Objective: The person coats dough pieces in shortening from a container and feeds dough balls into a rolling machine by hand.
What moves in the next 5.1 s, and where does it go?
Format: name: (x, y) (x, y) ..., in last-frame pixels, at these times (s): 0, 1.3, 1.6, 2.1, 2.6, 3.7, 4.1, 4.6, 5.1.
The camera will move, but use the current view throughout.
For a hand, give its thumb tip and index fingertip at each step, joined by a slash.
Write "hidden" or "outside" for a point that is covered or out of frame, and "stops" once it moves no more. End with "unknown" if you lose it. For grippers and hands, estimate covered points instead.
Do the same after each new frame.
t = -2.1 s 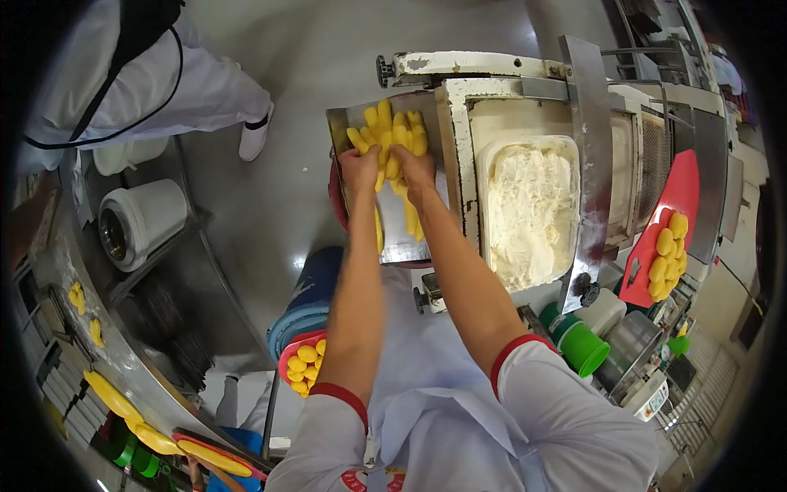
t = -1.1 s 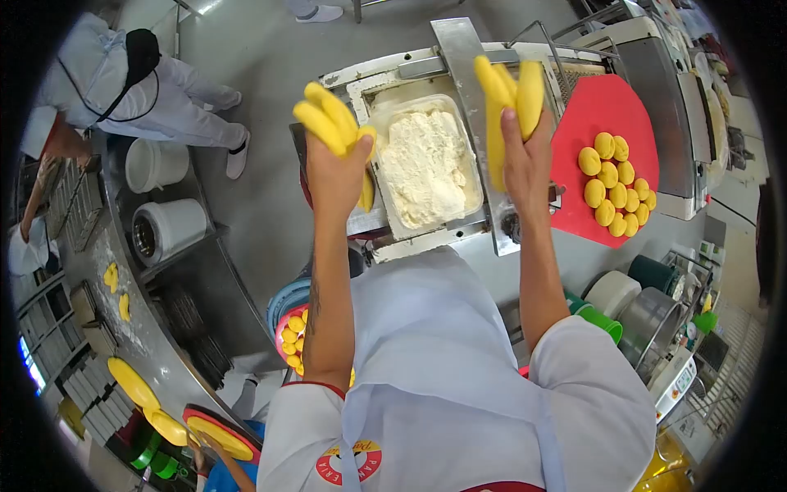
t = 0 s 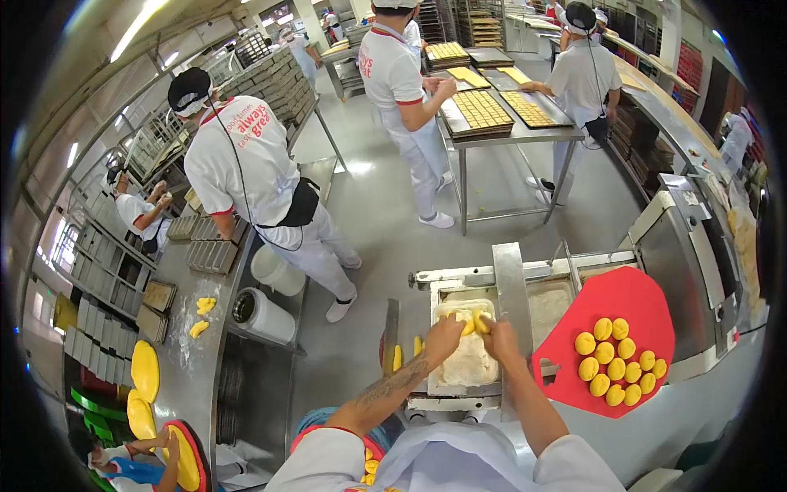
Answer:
bunch of yellow dough sticks: (462, 321) (457, 338) (451, 339) (228, 318) hidden hidden hidden hidden hidden
bunch of yellow dough sticks: (482, 321) (474, 328) (478, 335) (254, 294) hidden hidden hidden hidden hidden
pair of yellow dough sticks: (418, 346) (418, 346) (418, 346) (418, 346) (418, 346) (397, 343) (419, 313) (454, 348) (214, 358)
yellow dough stick: (397, 358) (397, 358) (397, 358) (397, 358) (397, 358) (392, 350) (484, 317) (372, 340) (267, 349)
left hand: (455, 332)/(458, 329) (458, 352)/(454, 349) (452, 344)/(449, 340) (227, 320)/(232, 320) (342, 392)/(346, 393) (393, 356)/(399, 352) (422, 337)/(419, 324) (450, 359)/(452, 355) (221, 357)/(218, 354)
right hand: (485, 336)/(481, 319) (474, 347)/(477, 329) (478, 336)/(486, 324) (252, 290)/(255, 280) (377, 385)/(380, 383) (396, 348)/(404, 345) (475, 336)/(480, 326) (475, 360)/(476, 360) (263, 347)/(264, 343)

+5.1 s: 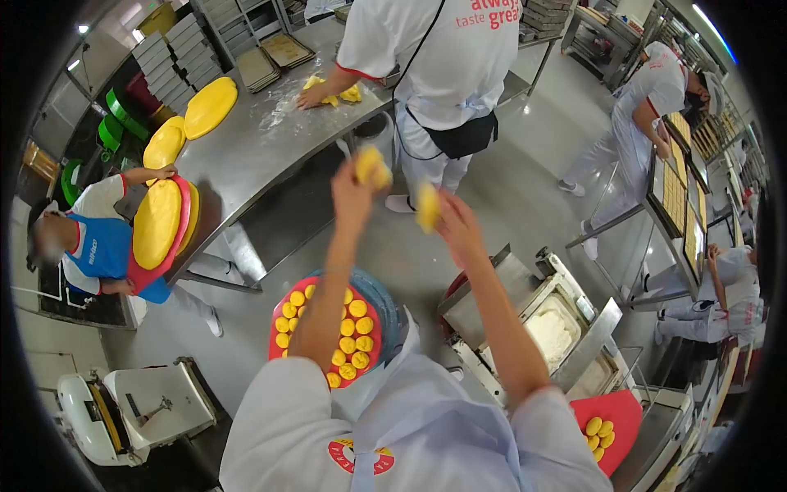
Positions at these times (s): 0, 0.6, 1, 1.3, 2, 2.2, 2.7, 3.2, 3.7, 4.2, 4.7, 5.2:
red plastic tray: (607, 427) (607, 427) (593, 450) (588, 438) stops
yellow dough ball: (585, 488) (585, 488) (585, 488) outside outside outside (663, 482) hidden hidden hidden hidden hidden
yellow dough ball: (590, 475) (590, 475) (590, 475) (590, 475) (600, 479) outside hidden hidden hidden hidden hidden hidden
yellow dough ball: (593, 425) (593, 425) (593, 425) (597, 434) (622, 451) (609, 453) (612, 482) outside hidden hidden hidden hidden
yellow dough ball: (607, 438) (607, 438) (607, 438) (607, 438) hidden hidden hidden hidden hidden outside hidden hidden
yellow dough ball: (575, 489) (575, 489) (575, 489) (575, 489) (575, 489) (575, 489) (575, 489) (575, 489) (574, 490) outside outside hidden
left hand: (377, 173)/(371, 164) (439, 364)/(439, 359) (595, 436)/(600, 423) (601, 435)/(606, 424) (619, 459)/(626, 446) (610, 458)/(615, 447) (613, 487)/(619, 476) outside/(632, 487) outside/(590, 487) outside outside/(640, 491) (599, 459)/(610, 444)
right hand: (445, 210)/(439, 202) (523, 452)/(519, 445) outside outside (595, 486)/(602, 479) outside unknown

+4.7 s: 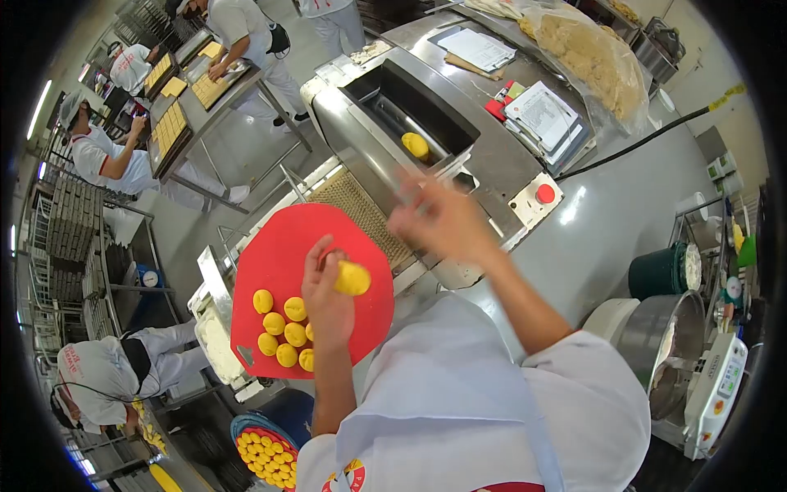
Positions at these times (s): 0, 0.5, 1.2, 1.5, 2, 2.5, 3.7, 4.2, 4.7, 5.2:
yellow dough ball: (352, 278) (391, 81) hidden hidden hidden hidden hidden hidden hidden hidden
yellow dough ball: (295, 309) (297, 308) (456, 117) (412, 149) hidden hidden hidden hidden hidden hidden
yellow dough ball: (262, 301) (262, 301) (263, 301) (268, 286) (382, 78) hidden hidden hidden hidden hidden
yellow dough ball: (274, 323) (274, 323) (274, 323) (274, 323) (275, 323) (321, 250) hidden hidden hidden hidden
yellow dough ball: (312, 332) (312, 332) (312, 332) (312, 332) (312, 332) (312, 332) (313, 244) (374, 116) hidden hidden
yellow dough ball: (295, 333) (295, 333) (295, 333) (295, 333) (295, 333) hidden (289, 346) (270, 344) (394, 138) (418, 154)
yellow dough ball: (287, 355) (287, 355) (287, 355) (287, 355) (287, 355) (287, 355) (287, 355) (287, 355) (287, 355) (306, 292)
left hand: (313, 257)/(329, 238) (305, 302)/(287, 285) (271, 298)/(249, 287) (286, 289)/(267, 275) (271, 320)/(262, 315) (293, 289)/(281, 270) (279, 342)/(274, 333) (277, 346)/(260, 345) (290, 341)/(259, 319) (313, 307)/(290, 291)
right hand: (399, 213)/(404, 173) (393, 78)/(410, 56) (422, 114)/(438, 88) (403, 176)/(419, 140) (389, 71)/(394, 51) (312, 251)/(308, 221) (320, 236)/(318, 223) (375, 184)/(376, 165) (379, 159)/(387, 125) (332, 282)/(328, 239)

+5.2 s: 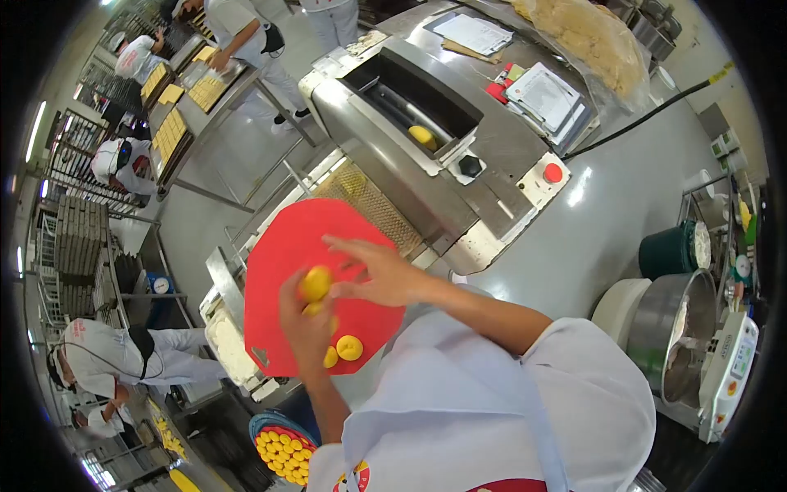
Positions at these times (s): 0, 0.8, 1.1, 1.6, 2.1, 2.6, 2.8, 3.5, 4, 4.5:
red plastic tray: (323, 285) (323, 285) (323, 285) (323, 285) (323, 285) (323, 285) (323, 285) (304, 306) (290, 325) (262, 318)
yellow dough ball: (316, 284) (409, 88) (418, 129) hidden hidden hidden hidden hidden hidden hidden
yellow dough ball: (349, 348) (349, 348) (349, 348) (352, 354) outside (406, 92) hidden hidden hidden hidden
yellow dough ball: (328, 357) (328, 357) (327, 353) (297, 341) (304, 329) (434, 148) (542, 16) hidden hidden hidden
bunch of yellow dough sticks: hidden hidden hidden hidden hidden hidden hidden hidden (208, 399) (235, 357)
left hand: (324, 299)/(300, 284) (314, 297)/(273, 277) (337, 354)/(318, 347) (291, 335)/(287, 328) (295, 322)/(296, 315) (334, 254)/(346, 221) (342, 282)/(336, 269) (292, 373)/(291, 361) (233, 417)/(244, 417) (240, 361)/(241, 363)
right hand: (342, 271)/(335, 228) (392, 111)/(401, 68) (441, 116)/(452, 90) (356, 359)/(339, 346) outside (418, 163)/(417, 129) (522, 6)/outside (340, 354)/(344, 351) (255, 375)/(258, 373) (228, 394)/(229, 382)

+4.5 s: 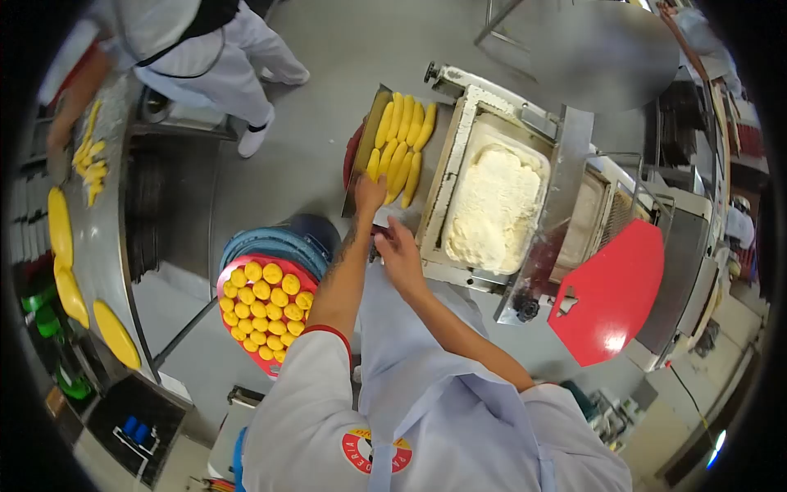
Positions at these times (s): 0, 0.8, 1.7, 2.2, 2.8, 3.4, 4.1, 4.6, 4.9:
bunch of yellow dough sticks: (395, 169) (385, 159) (496, 207) (476, 217) (317, 209) (159, 200) (93, 199) stops
left hand: (385, 174)/(369, 170) (384, 157)/(384, 155) (505, 219)/(490, 191) (488, 240)/(471, 212) (255, 259)/(235, 242) (182, 232)/(185, 224) (400, 119)/(386, 125) (411, 115)/(406, 121) (399, 110)/(400, 110)
right hand: (382, 240)/(393, 217) (391, 161)/(397, 164) (540, 236)/(541, 221) (512, 253)/(513, 239) (272, 269)/(271, 234) (282, 210)/(286, 201) (420, 129)/(441, 141) (417, 124)/(422, 131) (417, 115)/(424, 121)

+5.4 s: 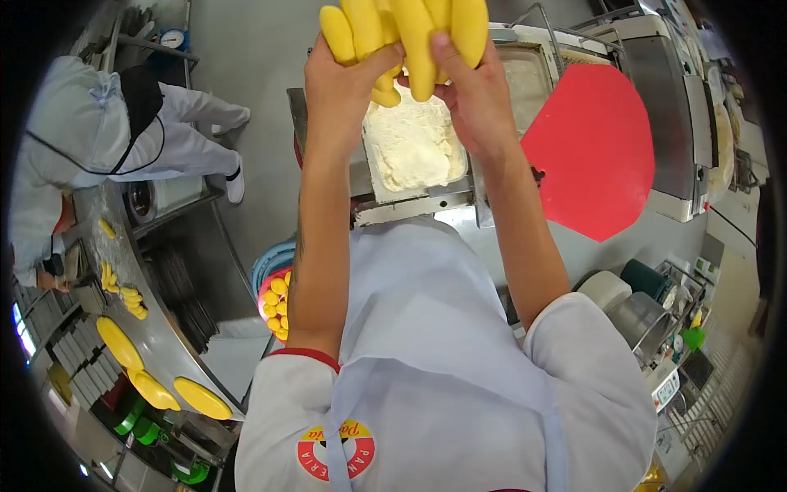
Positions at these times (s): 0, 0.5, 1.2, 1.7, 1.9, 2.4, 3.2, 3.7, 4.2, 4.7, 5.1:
bunch of yellow dough sticks: (403, 34) (407, 119) (414, 62) (414, 125) (413, 139) (304, 215) (113, 268) stops
yellow dough stick: (322, 155) (322, 155) (322, 155) (322, 155) (322, 155) (322, 155) (322, 155) (324, 137) (341, 159) (367, 109) (387, 118)
yellow dough stick: (335, 143) (335, 143) (335, 143) (335, 143) (335, 143) (335, 143) (335, 143) (332, 131) (352, 156) (455, 95) (461, 100)
left hand: (398, 55)/(373, 34) (396, 139)/(378, 109) (375, 84)/(385, 57) (398, 174)/(406, 159) (384, 169)/(389, 151) (278, 255)/(274, 243) (235, 261)/(243, 257) (339, 143)/(315, 138) (354, 172)/(348, 150) (375, 133)/(357, 118) (393, 122)/(391, 121)
right hand: (435, 41)/(430, 35) (446, 138)/(445, 114) (456, 94)/(448, 65) (442, 152)/(429, 141) (452, 150)/(444, 143) (367, 172)/(361, 158) (248, 242)/(256, 233) (413, 212)/(413, 204) (361, 164)/(367, 155) (460, 132)/(462, 118) (470, 126)/(468, 105)

